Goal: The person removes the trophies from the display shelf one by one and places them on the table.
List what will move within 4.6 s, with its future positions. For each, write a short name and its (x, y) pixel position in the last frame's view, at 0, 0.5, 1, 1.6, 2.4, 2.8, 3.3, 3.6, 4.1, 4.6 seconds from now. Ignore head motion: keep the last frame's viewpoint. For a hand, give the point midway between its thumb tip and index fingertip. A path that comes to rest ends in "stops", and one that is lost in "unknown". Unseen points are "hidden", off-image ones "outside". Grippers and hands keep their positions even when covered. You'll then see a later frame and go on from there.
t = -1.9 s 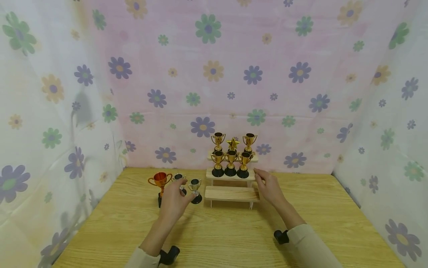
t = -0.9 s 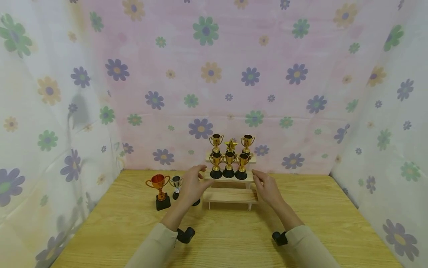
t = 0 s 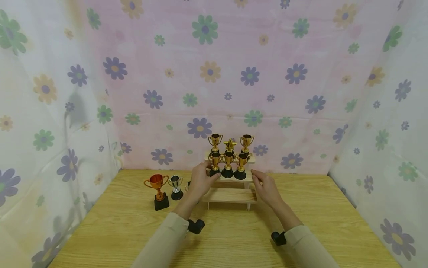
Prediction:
small gold trophy cup: (215, 165) (215, 165) (215, 165) (209, 164) (203, 166) (201, 167) (195, 169) (191, 170) (187, 173) (181, 176)
left hand: (213, 168) (213, 169) (213, 169) (207, 169) (202, 171) (199, 172) (194, 174) (190, 175) (186, 178) (181, 182)

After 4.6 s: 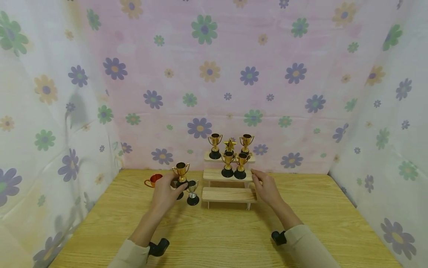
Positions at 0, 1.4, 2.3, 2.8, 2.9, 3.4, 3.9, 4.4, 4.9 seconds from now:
small gold trophy cup: (181, 176) (173, 192) (176, 197) stops
left hand: (181, 182) (172, 199) (173, 202) (175, 203) (174, 203) (169, 200) (161, 202) (175, 194) (194, 184)

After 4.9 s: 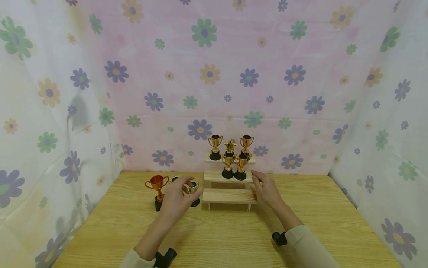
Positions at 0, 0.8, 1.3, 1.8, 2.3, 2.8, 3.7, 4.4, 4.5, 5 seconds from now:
small gold trophy cup: (228, 165) (228, 165) (228, 165) (228, 165) (229, 165) (229, 165) (227, 165) (222, 166) (222, 167) (224, 175)
left hand: (194, 185) (216, 173) (222, 169) (224, 168) (225, 169) (226, 168) (226, 168) (221, 170) (221, 171) (223, 180)

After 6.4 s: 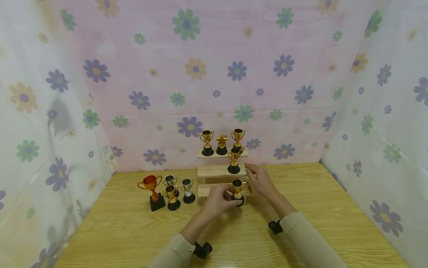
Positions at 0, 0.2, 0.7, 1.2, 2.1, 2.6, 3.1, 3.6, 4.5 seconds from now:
small gold trophy cup: (237, 193) (240, 195) (246, 200) (250, 205) (254, 211) stops
left hand: (236, 197) (238, 200) (244, 205) (248, 211) (252, 216) (247, 211) (234, 192) (227, 173) (228, 166)

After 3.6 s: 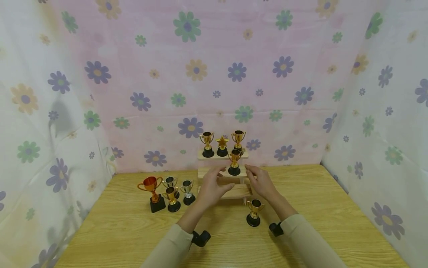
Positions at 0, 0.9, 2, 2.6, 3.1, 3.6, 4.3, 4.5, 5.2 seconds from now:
small gold trophy cup: (235, 162) (235, 162) (234, 163) (234, 163) (234, 162) (232, 162) (230, 164) (231, 165) (231, 171)
left hand: (227, 174) (228, 167) (232, 166) (232, 166) (232, 166) (230, 166) (229, 169) (230, 171) (230, 177)

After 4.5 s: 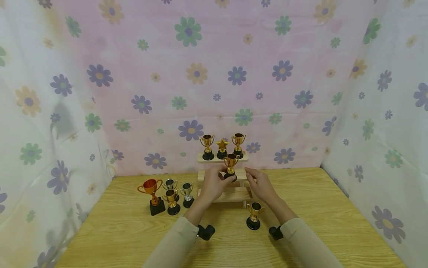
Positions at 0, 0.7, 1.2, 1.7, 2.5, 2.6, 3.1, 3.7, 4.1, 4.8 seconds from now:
small gold trophy cup: (231, 167) (231, 174) (231, 181) (232, 190) (236, 207) (237, 209) (241, 218) (245, 227) stops
left hand: (230, 173) (230, 180) (230, 188) (229, 196) (233, 214) (234, 215) (238, 224) (241, 234) (239, 236) (224, 212)

